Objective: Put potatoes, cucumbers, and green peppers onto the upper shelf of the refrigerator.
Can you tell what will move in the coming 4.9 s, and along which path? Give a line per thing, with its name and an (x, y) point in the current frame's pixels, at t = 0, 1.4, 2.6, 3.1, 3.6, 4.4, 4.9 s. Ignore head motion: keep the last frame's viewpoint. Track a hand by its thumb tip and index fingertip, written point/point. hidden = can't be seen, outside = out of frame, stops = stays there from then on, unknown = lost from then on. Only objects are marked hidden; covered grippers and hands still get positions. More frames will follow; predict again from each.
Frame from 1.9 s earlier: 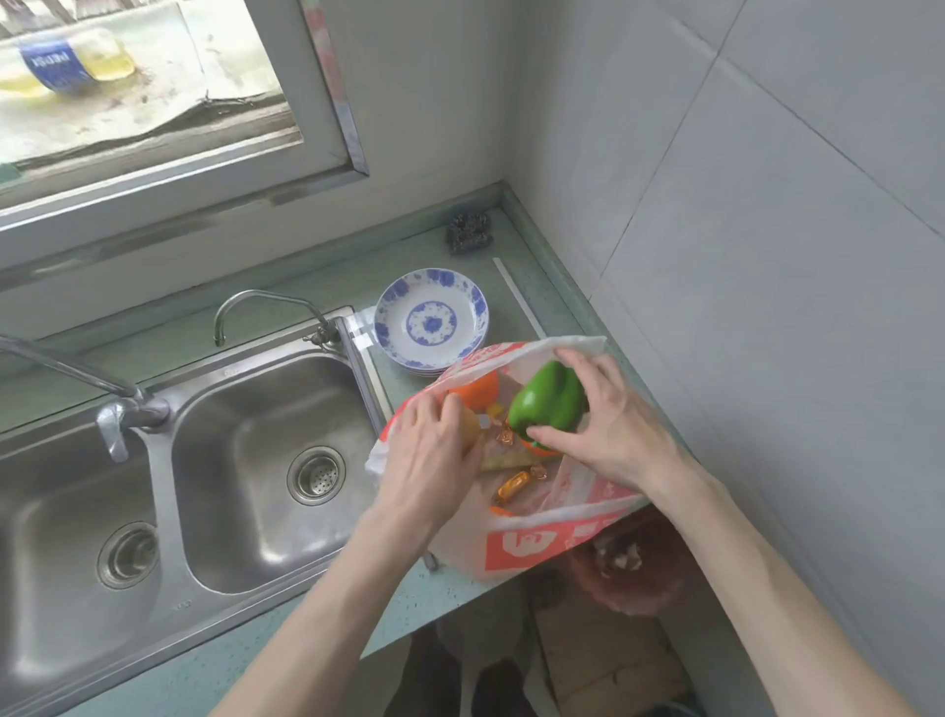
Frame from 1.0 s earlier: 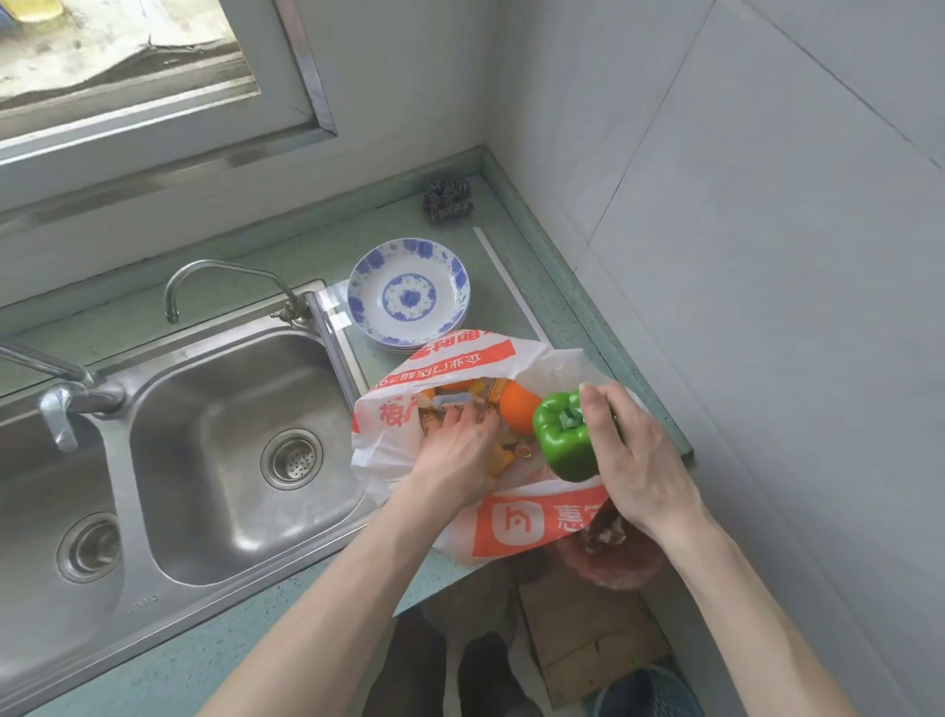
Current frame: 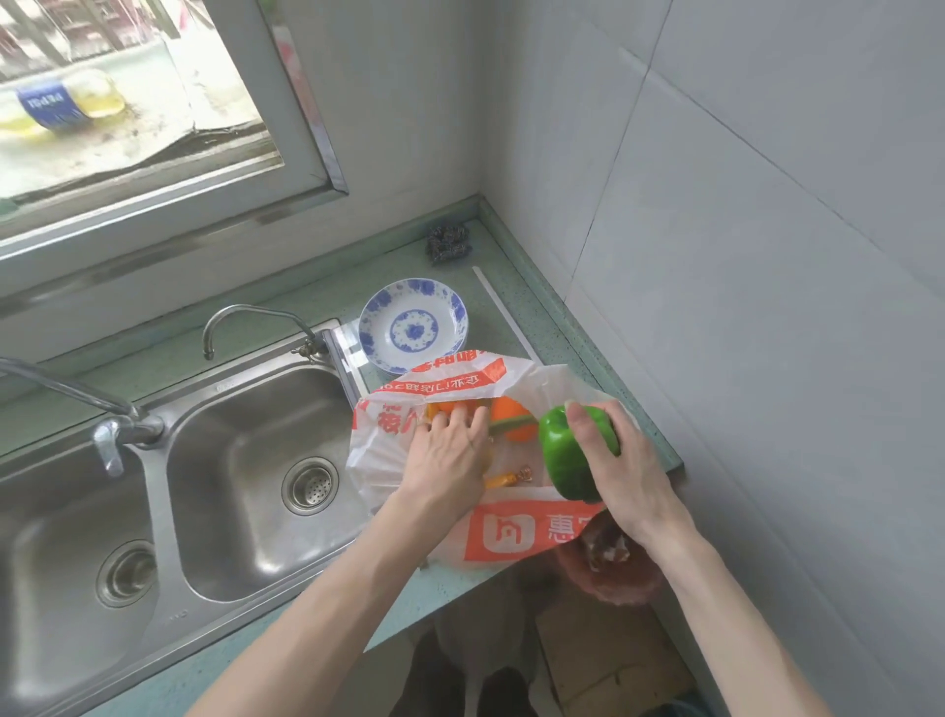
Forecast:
green bell pepper: (577, 449) (557, 614) hidden hidden hidden hidden hidden
thin pale green cucumber: (511, 426) (382, 530) hidden hidden hidden hidden hidden
left hand: (481, 456)/(482, 414) (312, 631)/(341, 542) unknown
right hand: (576, 402)/(569, 410) (522, 679)/(576, 539) unknown

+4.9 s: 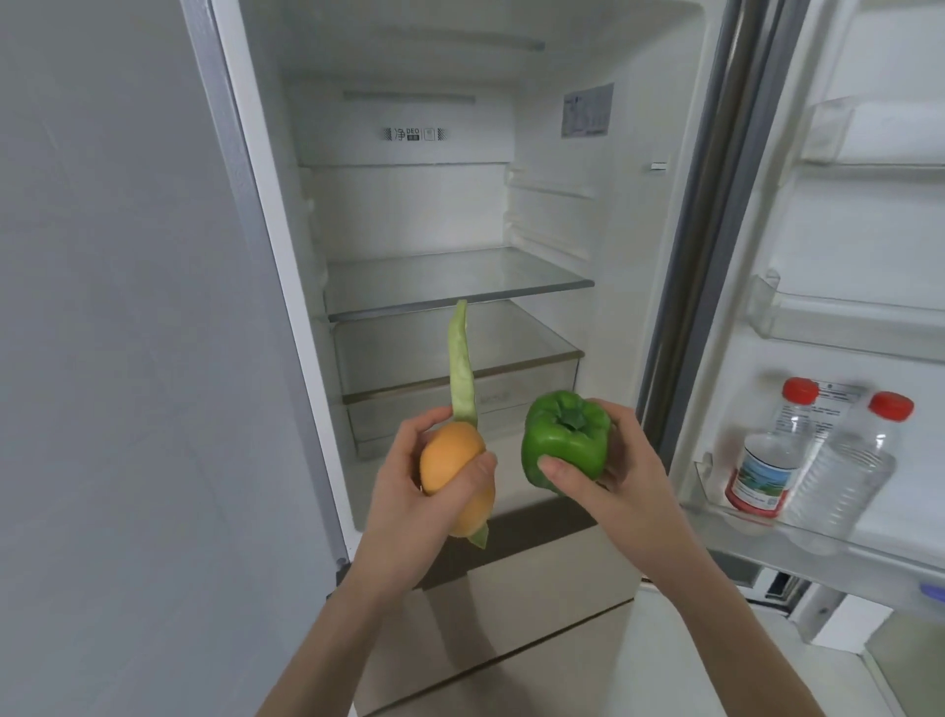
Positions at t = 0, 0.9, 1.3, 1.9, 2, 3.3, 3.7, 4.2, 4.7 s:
green bell pepper: (565, 439) (493, 228) (491, 223) (488, 228) (486, 230) (480, 246) stops
yellow potato: (456, 473) (436, 247) (435, 253) (423, 245) (414, 237) (406, 259) stops
thin pale green cucumber: (464, 407) (429, 212) (429, 228) (445, 272) stops
left hand: (487, 467)/(456, 408) (455, 221)/(424, 219) (441, 221)/(425, 231) (435, 218)/(419, 227) (434, 218)/(412, 216) (420, 259)/(389, 239) (431, 243)/(389, 231) (404, 287)/(382, 270) (351, 421)/(299, 386)
right hand: (544, 472)/(569, 411) (483, 234)/(494, 206) (481, 225)/(493, 204) (480, 231)/(491, 211) (478, 233)/(490, 212) (484, 258)/(486, 225) (493, 243)/(502, 211) (475, 280)/(477, 253) (432, 368)/(422, 317)

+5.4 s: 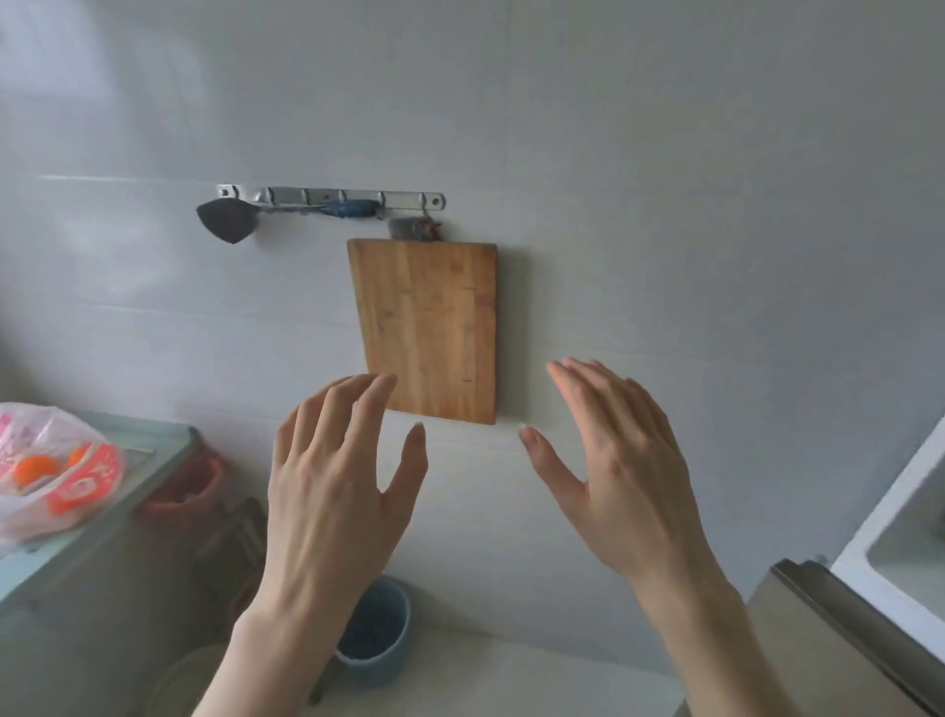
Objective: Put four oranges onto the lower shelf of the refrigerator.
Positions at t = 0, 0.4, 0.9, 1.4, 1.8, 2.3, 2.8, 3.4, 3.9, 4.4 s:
white and red plastic bag: (52, 470) (52, 470) (52, 470) (52, 470) (52, 470) (52, 470) (52, 470) (25, 476) (29, 470) (37, 470)
left hand: (408, 429)/(385, 383) (198, 416)/(167, 379) (53, 427)/(18, 407) outside outside outside outside (10, 456)/(12, 446) (4, 458)/(4, 449) (9, 451)/(10, 442)
right hand: (537, 422)/(561, 366) (295, 391)/(317, 343) (142, 377)/(157, 344) (3, 405)/(25, 376) outside outside outside (31, 454)/(25, 445) (45, 436)/(54, 418) (55, 439)/(63, 425)

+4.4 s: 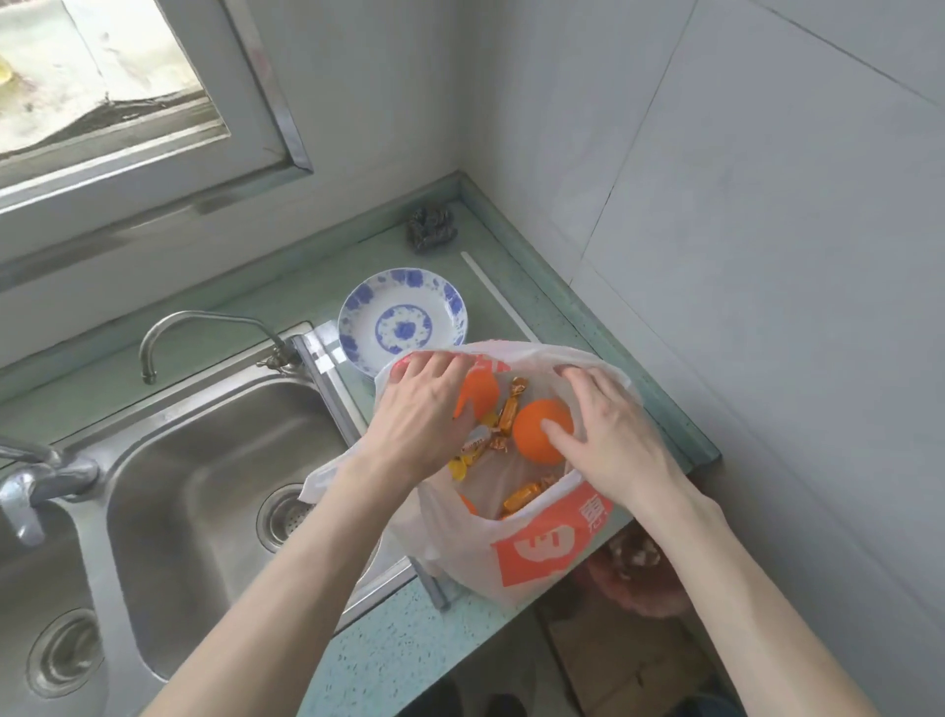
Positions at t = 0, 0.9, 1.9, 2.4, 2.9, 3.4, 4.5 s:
orange: (475, 393) (480, 405) (482, 507) (602, 648) hidden hidden hidden
orange: (542, 430) (536, 435) (632, 525) outside hidden hidden hidden
left hand: (471, 397)/(473, 356) (479, 423)/(482, 367) (551, 574)/(481, 454) outside/(631, 635) unknown
right hand: (546, 417)/(559, 370) (545, 459)/(527, 402) (611, 629)/(668, 471) outside unknown

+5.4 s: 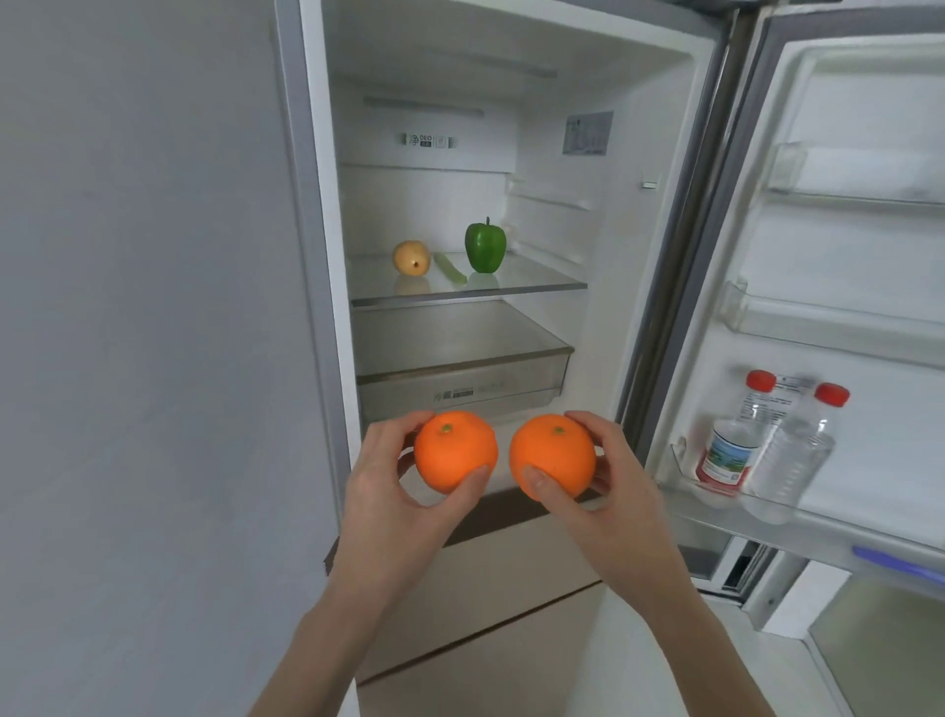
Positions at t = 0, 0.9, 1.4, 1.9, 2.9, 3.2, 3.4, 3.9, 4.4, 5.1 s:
orange: (455, 451) (439, 353) (414, 330) (410, 331) (414, 336) (414, 336) (414, 336) hidden hidden hidden
orange: (552, 457) (499, 341) (461, 327) (449, 324) (449, 325) (449, 325) (449, 325) hidden hidden hidden
left hand: (487, 482)/(443, 418) (460, 362)/(426, 336) (431, 336)/(405, 316) (426, 334)/(400, 316) (429, 363)/(403, 348) (374, 445)/(335, 426) (273, 614)/(200, 601) unknown
right hand: (529, 484)/(565, 417) (485, 350)/(507, 320) (450, 332)/(459, 310) (440, 330)/(447, 317) (446, 353)/(444, 325) (396, 419)/(382, 378) (332, 538)/(309, 468) unknown

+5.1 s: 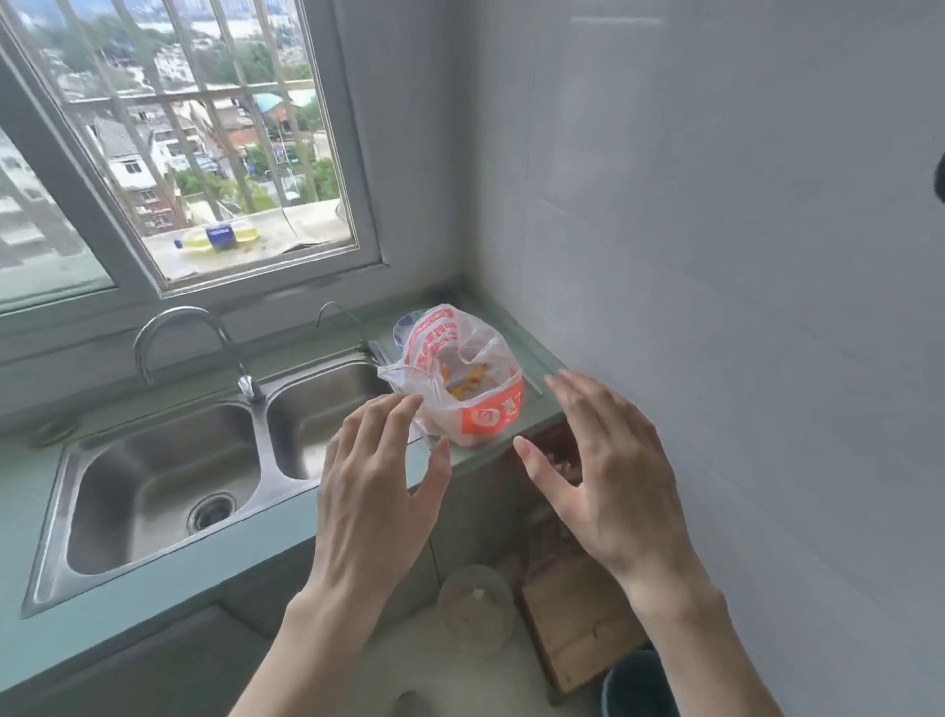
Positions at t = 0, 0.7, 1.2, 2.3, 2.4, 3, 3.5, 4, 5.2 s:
orange: hidden hidden hidden (440, 396) (440, 399) (445, 390) (441, 344) (430, 320) (658, 501)
orange: hidden (470, 400) (470, 400) (467, 392) (466, 392) (466, 382) (481, 328) (483, 302) (767, 617)
left hand: (436, 444)/(415, 404) (436, 321)/(430, 302) (449, 348)/(438, 332) (439, 393)/(433, 390) (443, 397)/(434, 392) (452, 397)/(441, 379) (457, 358)/(437, 326) (448, 338)/(424, 297) (648, 531)/(665, 468)
right hand: (525, 441)/(555, 381) (462, 315)/(486, 288) (481, 345)/(493, 327) (466, 403)/(474, 391) (461, 402)/(474, 394) (455, 400)/(474, 388) (467, 356)/(491, 328) (472, 331)/(502, 304) (711, 611)/(848, 650)

